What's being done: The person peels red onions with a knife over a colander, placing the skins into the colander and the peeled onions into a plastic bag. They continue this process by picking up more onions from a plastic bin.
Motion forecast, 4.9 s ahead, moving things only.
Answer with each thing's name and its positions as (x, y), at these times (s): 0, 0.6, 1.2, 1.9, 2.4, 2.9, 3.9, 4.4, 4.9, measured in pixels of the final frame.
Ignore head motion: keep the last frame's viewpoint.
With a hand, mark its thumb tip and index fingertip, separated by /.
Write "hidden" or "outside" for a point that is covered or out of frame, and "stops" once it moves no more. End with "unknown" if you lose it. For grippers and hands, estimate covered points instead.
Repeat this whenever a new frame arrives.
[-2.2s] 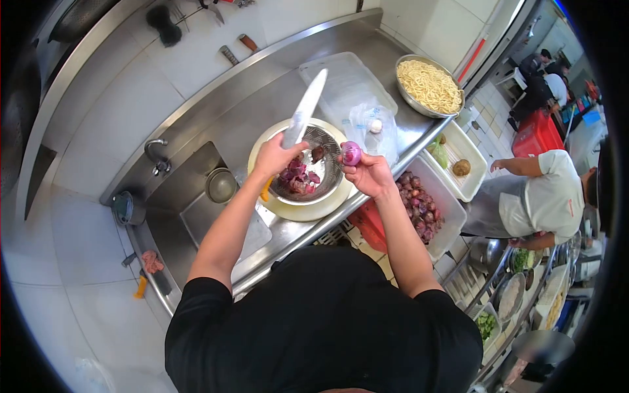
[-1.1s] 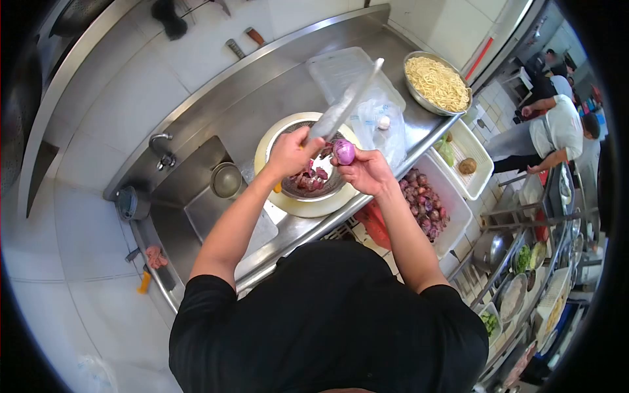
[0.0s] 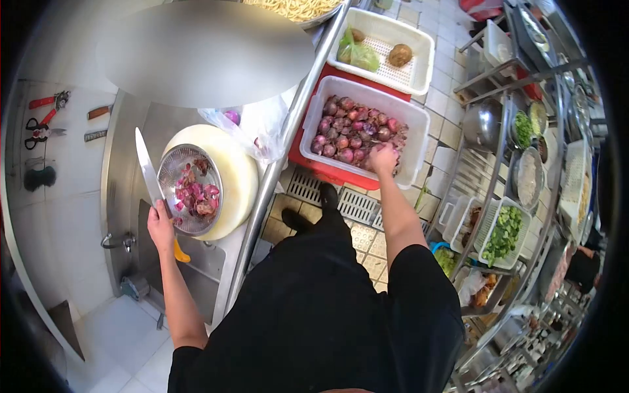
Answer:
large knife with yellow handle: (154, 190) (145, 204) (156, 202) (131, 205) (155, 187) (162, 185) (165, 182) (149, 189) (153, 172)
red onion: hidden (365, 132) (173, 224) (155, 232) (176, 205) (179, 203) (192, 167) (173, 176) (180, 189)
left hand: (159, 201)/(167, 213) (150, 213)/(159, 219) (181, 231)/(163, 223) (157, 239)/(152, 234) (169, 208)/(171, 207) (169, 199)/(185, 196) (175, 203)/(181, 201) (171, 211)/(158, 211) (179, 208)/(157, 194)
right hand: (375, 149)/(383, 146) (362, 137)/(361, 123) (176, 238)/(167, 205) (161, 247)/(146, 218) (182, 217)/(165, 192) (184, 214)/(168, 192) (191, 180)/(187, 162) (174, 191)/(166, 161) (181, 173)/(170, 188)

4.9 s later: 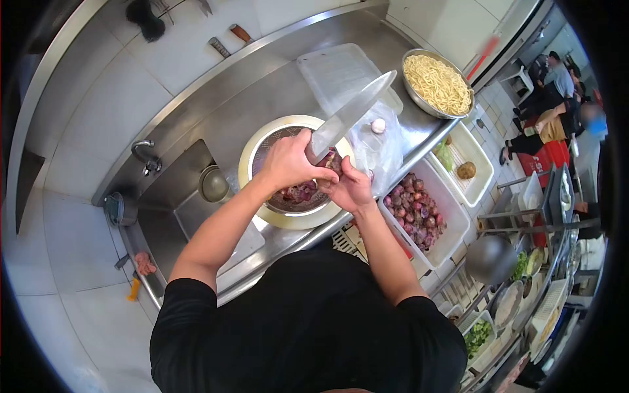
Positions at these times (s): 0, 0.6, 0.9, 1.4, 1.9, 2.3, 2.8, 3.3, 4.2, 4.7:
large knife with yellow handle: (331, 132) (331, 128) (320, 127) (302, 130) (288, 133) (321, 128) (329, 126) (316, 122) (335, 136) (314, 146)
red onion: (333, 164) (333, 152) (331, 147) (318, 152) (338, 144) (329, 154) (337, 152) (347, 150) (341, 159) (326, 161)
left hand: (336, 179)/(306, 151) (337, 161)/(305, 148) (326, 147)/(319, 147) (304, 148)/(309, 156) (295, 159)/(272, 155) (325, 168)/(297, 149) (326, 151)/(308, 149) (321, 160)/(294, 143) (330, 160)/(308, 155) (311, 171)/(296, 170)
right hand: (348, 153)/(323, 156) (344, 146)/(327, 144) (339, 137)/(322, 138) (325, 152)/(314, 141) (346, 147)/(339, 140) (341, 153)/(329, 142) (339, 154)/(342, 142) (362, 151)/(344, 140) (344, 151)/(334, 142) (319, 161)/(314, 151)

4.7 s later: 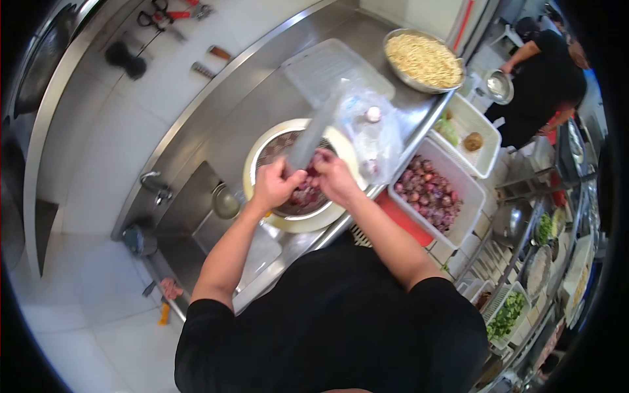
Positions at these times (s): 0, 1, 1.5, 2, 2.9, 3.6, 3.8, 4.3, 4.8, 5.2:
large knife with yellow handle: (305, 147) (322, 156) (285, 135) (296, 130) (317, 155) (312, 136) (315, 137) (296, 137) (280, 137) (305, 129)
red onion: (320, 160) (332, 166) (324, 153) (321, 157) (332, 162) (315, 162) (317, 162) (311, 152) (305, 156) (315, 154)
left hand: (306, 173)/(292, 174) (318, 181)/(298, 179) (291, 160)/(268, 162) (305, 160)/(282, 158) (309, 176)/(294, 171) (312, 176)/(288, 156) (312, 172)/(291, 158) (295, 163)/(281, 160) (290, 162)/(267, 158) (290, 145)/(275, 152)
right hand: (313, 161)/(307, 152) (324, 145)/(319, 145) (329, 147)/(322, 141) (333, 151)/(316, 145) (329, 145)/(323, 136) (326, 153)/(309, 144) (329, 156)/(310, 145) (316, 136)/(304, 134) (307, 160)/(302, 140) (308, 165)/(309, 136)

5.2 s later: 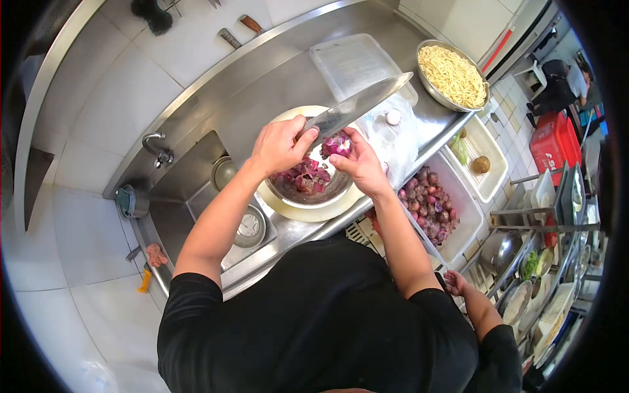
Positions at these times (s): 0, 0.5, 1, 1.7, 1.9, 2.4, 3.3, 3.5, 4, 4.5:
large knife with yellow handle: (334, 119) (346, 125) (336, 135) (331, 145) (318, 121) (333, 124) (315, 117) (329, 119) (327, 133) (328, 113)
red onion: (338, 146) (337, 154) (335, 157) (341, 134) (336, 142) (332, 151) (336, 147) (334, 151) (346, 143) (332, 144)
left hand: (315, 132)/(298, 136) (325, 146)/(303, 141) (323, 161)/(299, 149) (325, 175)/(298, 159) (324, 163)/(301, 140) (323, 154)/(308, 142) (322, 153)/(304, 135) (328, 155)/(307, 144) (319, 158)/(305, 155) (327, 136)/(303, 138)
right hand: (330, 157)/(335, 126) (326, 166)/(332, 135) (322, 166)/(328, 139) (353, 133)/(340, 124) (347, 140)/(333, 126) (341, 145)/(327, 136) (352, 141)/(329, 131) (348, 148)/(324, 138) (358, 136)/(339, 129) (346, 137)/(330, 140)

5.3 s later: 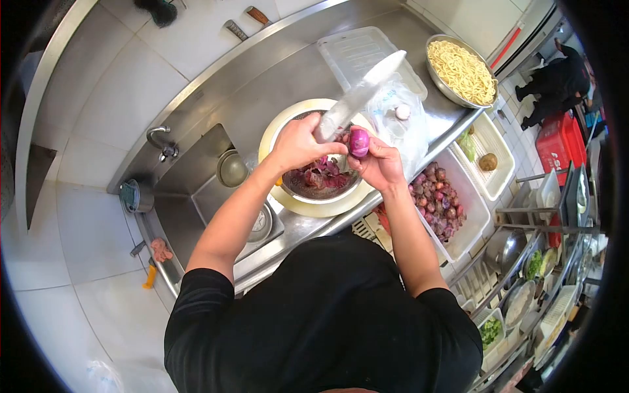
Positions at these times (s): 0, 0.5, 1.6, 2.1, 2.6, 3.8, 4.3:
large knife with yellow handle: (340, 114) (348, 115) (347, 115) (344, 125) (347, 110) (350, 113) (355, 134)
left hand: (345, 151)/(320, 134) (348, 139)/(322, 136) (348, 148)/(328, 135) (338, 154)/(331, 145) (349, 153)/(324, 133) (350, 147)/(328, 139) (344, 159)/(328, 153)
right hand: (374, 138)/(352, 127) (366, 134)/(352, 125) (367, 132)/(349, 135) (375, 125)/(362, 126) (371, 134)/(351, 129) stops

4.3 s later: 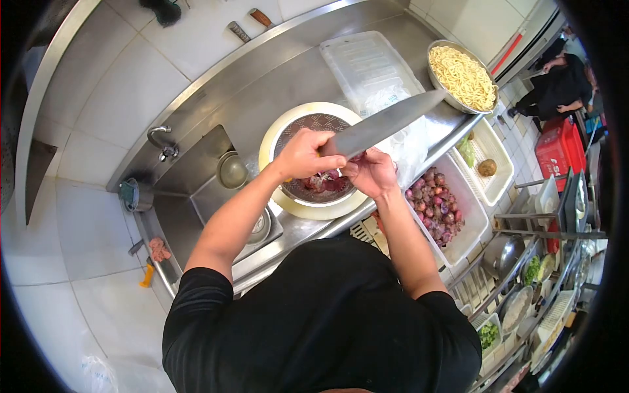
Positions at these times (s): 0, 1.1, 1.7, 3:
large knife with yellow handle: (356, 139) (324, 119) (318, 102) (315, 112)
red onion: (356, 157) (362, 139) (362, 136) (379, 139)
left hand: (344, 163)/(329, 157) (322, 146)/(308, 145) (323, 122)/(307, 134) (307, 137)/(295, 134)
right hand: (369, 139)/(351, 137) (378, 131)/(361, 133) (370, 131)/(368, 132) (385, 135)/(384, 132)

